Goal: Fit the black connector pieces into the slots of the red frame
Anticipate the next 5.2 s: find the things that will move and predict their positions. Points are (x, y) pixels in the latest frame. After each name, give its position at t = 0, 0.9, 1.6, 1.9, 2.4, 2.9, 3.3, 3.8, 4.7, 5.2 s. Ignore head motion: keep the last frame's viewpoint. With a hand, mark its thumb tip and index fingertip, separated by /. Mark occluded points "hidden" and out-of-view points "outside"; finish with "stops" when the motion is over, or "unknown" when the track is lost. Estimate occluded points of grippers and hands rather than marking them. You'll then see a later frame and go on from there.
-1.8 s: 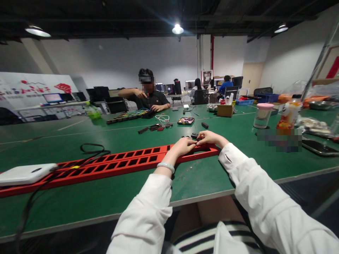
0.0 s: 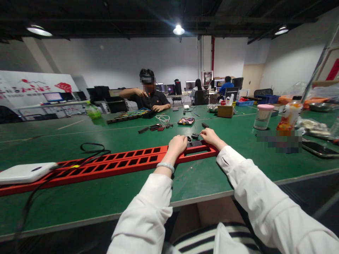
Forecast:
black connector piece: (195, 135) (194, 136) (196, 136) (196, 134) (196, 134) (201, 135) (196, 140) (191, 148) (186, 152) (187, 153)
left hand: (187, 138)/(186, 141) (189, 142)/(187, 142) (188, 140)/(188, 141) (187, 140)/(187, 140) (183, 137)/(183, 135) (181, 134)/(183, 132) (182, 139)/(182, 140) (185, 152)/(180, 154) stops
right hand: (201, 135)/(200, 136) (196, 140)/(195, 140) (197, 139)/(193, 136) (197, 136)/(193, 132) (197, 139)/(196, 132) (199, 140)/(198, 129) (196, 147)/(194, 137) (194, 151)/(189, 143) (191, 155)/(185, 151) (191, 155)/(186, 150)

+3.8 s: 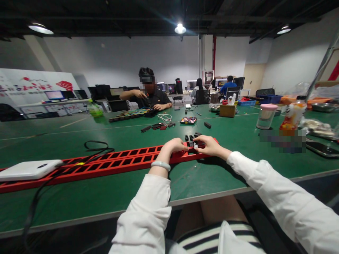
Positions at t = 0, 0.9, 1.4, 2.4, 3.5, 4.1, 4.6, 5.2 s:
black connector piece: (195, 146) (190, 150) stops
left hand: (188, 151)/(184, 152) (188, 150)/(184, 152) (189, 150)/(183, 152) (188, 150)/(183, 152) (189, 151)/(184, 153) (189, 150)/(183, 153) (190, 148)/(183, 150) (197, 139)/(200, 140)
right hand: (197, 149)/(193, 142) (195, 154)/(189, 149) (195, 153)/(189, 149) (195, 153)/(189, 149) (194, 154)/(189, 149) (194, 159)/(188, 151) (193, 159)/(189, 152) (195, 147)/(193, 135)

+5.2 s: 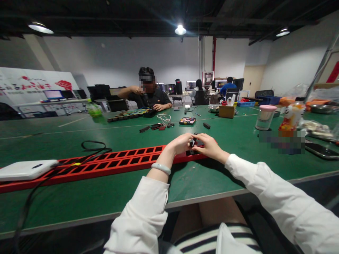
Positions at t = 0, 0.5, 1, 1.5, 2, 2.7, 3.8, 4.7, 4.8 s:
left hand: (196, 140)/(198, 140) (195, 144)/(199, 137) (188, 142)/(188, 136) (191, 151)/(189, 140) (192, 153)/(190, 145) stops
right hand: (194, 148)/(191, 136) (196, 146)/(192, 136) (195, 150)/(193, 141) (195, 154)/(191, 144) (195, 155)/(191, 145) (195, 155)/(191, 145) (195, 154)/(192, 147) (195, 157)/(190, 152) (195, 156)/(190, 152)

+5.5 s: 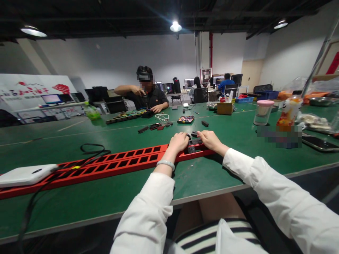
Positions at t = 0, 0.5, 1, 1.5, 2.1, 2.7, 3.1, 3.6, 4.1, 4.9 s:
black connector piece: (189, 137) hidden hidden hidden hidden hidden hidden (199, 133) (200, 135) (195, 143)
black connector piece: (185, 135) (187, 134) hidden hidden hidden hidden hidden (176, 139) stops
left hand: (188, 137)/(188, 135) (191, 138)/(192, 139) (193, 139)/(194, 138) (193, 140)/(194, 139) (195, 136)/(194, 136) (192, 133)/(188, 136) (196, 135)/(196, 134) (199, 138)/(203, 128) (198, 147)/(190, 136) (195, 147)/(190, 138)
right hand: (198, 132)/(198, 138) (198, 132)/(199, 139) (198, 132)/(199, 140) (198, 132)/(200, 140) (197, 132)/(199, 140) (199, 133)/(200, 138) (198, 138)/(195, 129) (198, 136)/(196, 133) (196, 139)/(197, 133) (196, 149)/(195, 141)

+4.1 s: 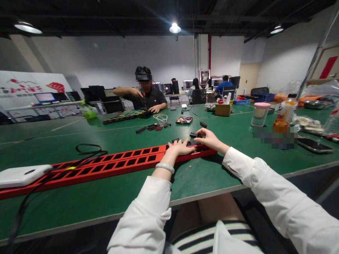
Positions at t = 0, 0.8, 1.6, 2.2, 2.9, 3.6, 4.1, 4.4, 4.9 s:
black connector piece: (199, 136) (194, 144) (195, 146) (195, 147) (194, 147) (193, 151) stops
right hand: (195, 140)/(196, 135) (194, 150)/(193, 143) (194, 153)/(192, 147) (193, 153)/(192, 147) (195, 153)/(192, 147) (196, 152)/(193, 150) (195, 149)/(192, 147) (198, 137)/(196, 137) (198, 136)/(194, 133)

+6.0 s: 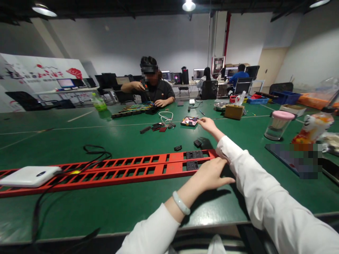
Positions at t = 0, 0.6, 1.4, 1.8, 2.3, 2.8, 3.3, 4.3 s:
black connector piece: (198, 143) (198, 143) (195, 146) (197, 143) (202, 158) (200, 164) stops
left hand: (230, 177)/(225, 166) (274, 232)/(257, 224) (196, 180)/(198, 179) (190, 178)/(195, 170) stops
right hand: (198, 121)/(198, 122) (207, 116)/(206, 113) (198, 148)/(190, 144) (197, 145)/(192, 136) (202, 164)/(199, 152) (200, 170)/(196, 157) (199, 171)/(194, 158) (199, 170)/(194, 159)

